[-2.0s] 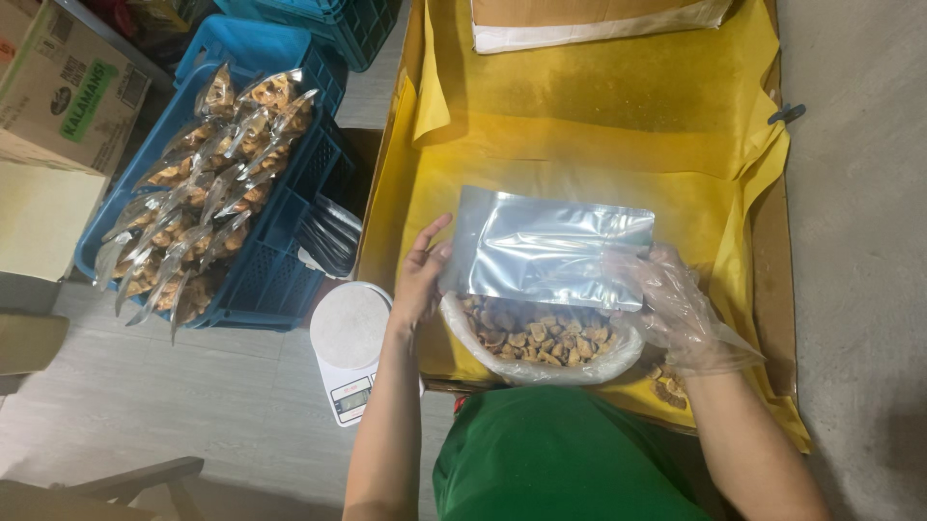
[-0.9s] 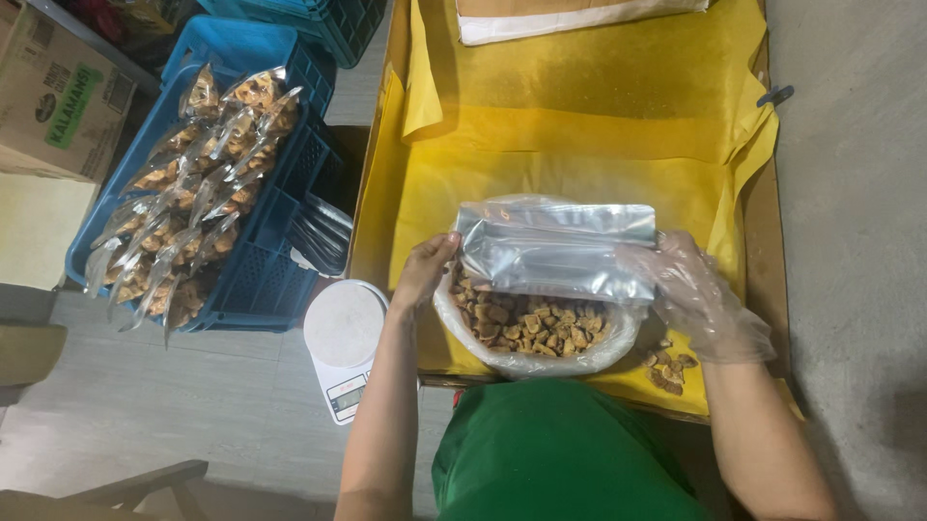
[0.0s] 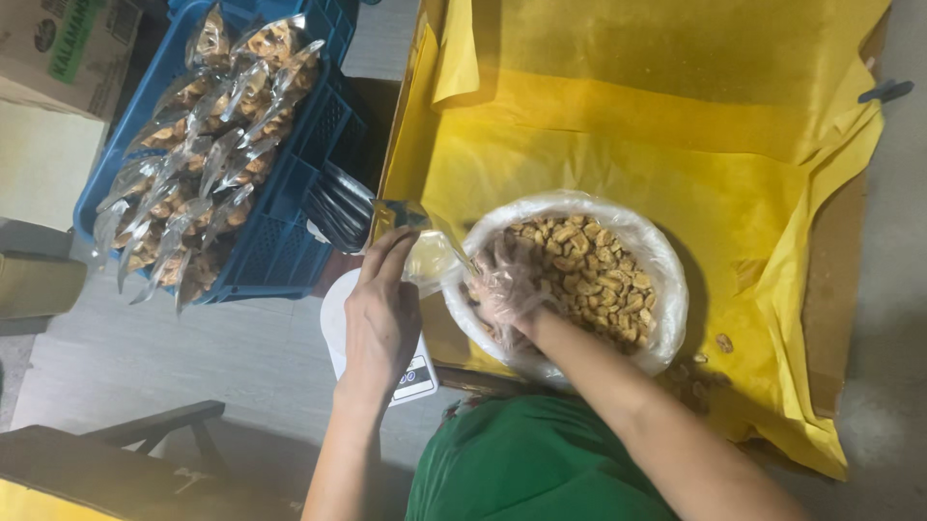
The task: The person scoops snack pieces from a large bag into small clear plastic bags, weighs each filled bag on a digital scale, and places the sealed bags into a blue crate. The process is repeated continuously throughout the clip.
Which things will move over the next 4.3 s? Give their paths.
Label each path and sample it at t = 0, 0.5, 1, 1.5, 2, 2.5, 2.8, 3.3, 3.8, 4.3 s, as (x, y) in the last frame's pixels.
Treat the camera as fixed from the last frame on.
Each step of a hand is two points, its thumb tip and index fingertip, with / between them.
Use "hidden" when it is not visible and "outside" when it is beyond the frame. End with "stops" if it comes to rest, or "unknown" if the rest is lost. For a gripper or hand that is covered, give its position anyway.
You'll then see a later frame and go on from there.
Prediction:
clear foil-backed pouch: (429, 252) (436, 260) (471, 282) (566, 302) (606, 287) (600, 274) (571, 287) (480, 292) (469, 286) (527, 285)
handful of golden snack pieces: hidden hidden (535, 286) (640, 279) (671, 286) (622, 286) hidden hidden hidden hidden
left hand: (396, 284)/(412, 233) (400, 291)/(417, 236) (436, 308)/(458, 249) (549, 318)/(555, 266) (608, 321)/(584, 251) (605, 299)/(596, 247) (561, 303)/(569, 261) (459, 315)/(464, 263) (451, 318)/(454, 265) (520, 318)/(522, 248)
right hand: (478, 299)/(468, 246) (527, 302)/(494, 276) (525, 294)/(516, 279) (634, 268)/(634, 244) (666, 280)/(685, 240) (669, 245)/(670, 216) (669, 242)/(706, 176) (517, 339)/(520, 290) (560, 331)/(538, 299) (624, 275)/(618, 258)

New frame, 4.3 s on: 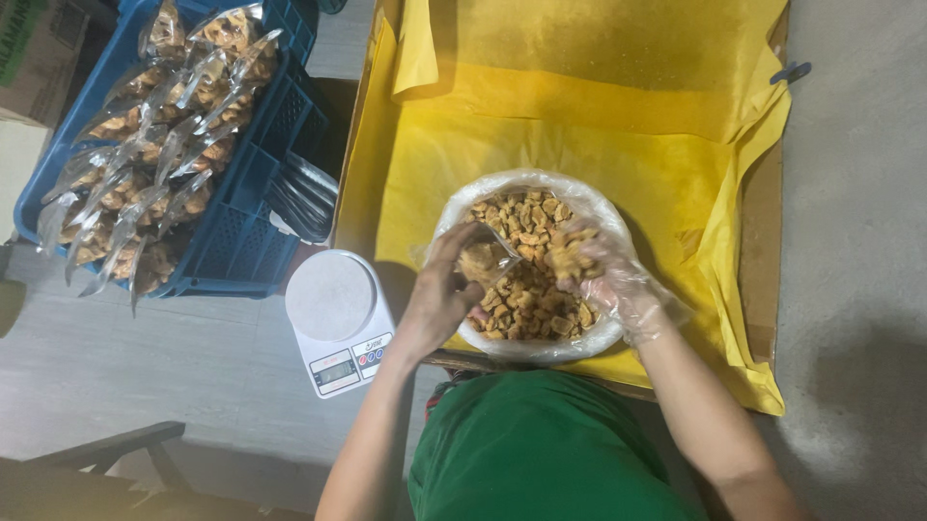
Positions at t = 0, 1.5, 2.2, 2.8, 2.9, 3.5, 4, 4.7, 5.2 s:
clear foil-backed pouch: (485, 258) (519, 254) (483, 265) (450, 269) (450, 269) (522, 249) (542, 231) (520, 229) (500, 238)
handful of golden snack pieces: hidden hidden hidden hidden (527, 251) (571, 195) (570, 214) (538, 210) hidden
left hand: (481, 289)/(479, 223) (499, 271)/(513, 220) (463, 288)/(471, 237) (433, 292)/(437, 244) (436, 293)/(437, 242) (523, 271)/(507, 213) (556, 259)/(525, 202) (510, 240)/(511, 202) (473, 254)/(488, 211)
right hand: (575, 246)/(570, 233) (619, 354)/(625, 344) (533, 240)/(552, 197) (513, 273)/(514, 231) (511, 275)/(513, 234) (582, 197)/(582, 159) (597, 188)/(612, 163) (565, 187)/(577, 161) (585, 232)/(586, 224)

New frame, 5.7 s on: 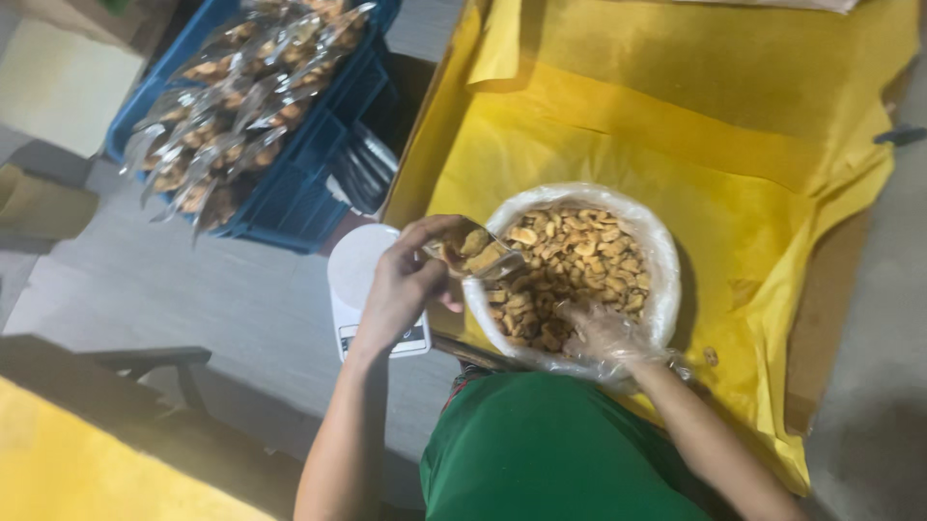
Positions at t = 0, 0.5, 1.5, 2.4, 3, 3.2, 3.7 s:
clear foil-backed pouch: (477, 255) (324, 279) (327, 277) (332, 287) (333, 276) (349, 255) (534, 350)
left hand: (439, 267)/(458, 227) (277, 292)/(277, 248) (293, 266)/(284, 260) (310, 282)/(303, 253) (322, 304)/(302, 278) (312, 251)/(316, 237) (514, 265)/(489, 264)
right hand: (565, 337)/(563, 320) (557, 285)/(555, 270) (572, 292)/(566, 281) (590, 296)/(583, 283) (589, 290)/(583, 279) (578, 274)/(573, 264) (534, 265)/(517, 225)

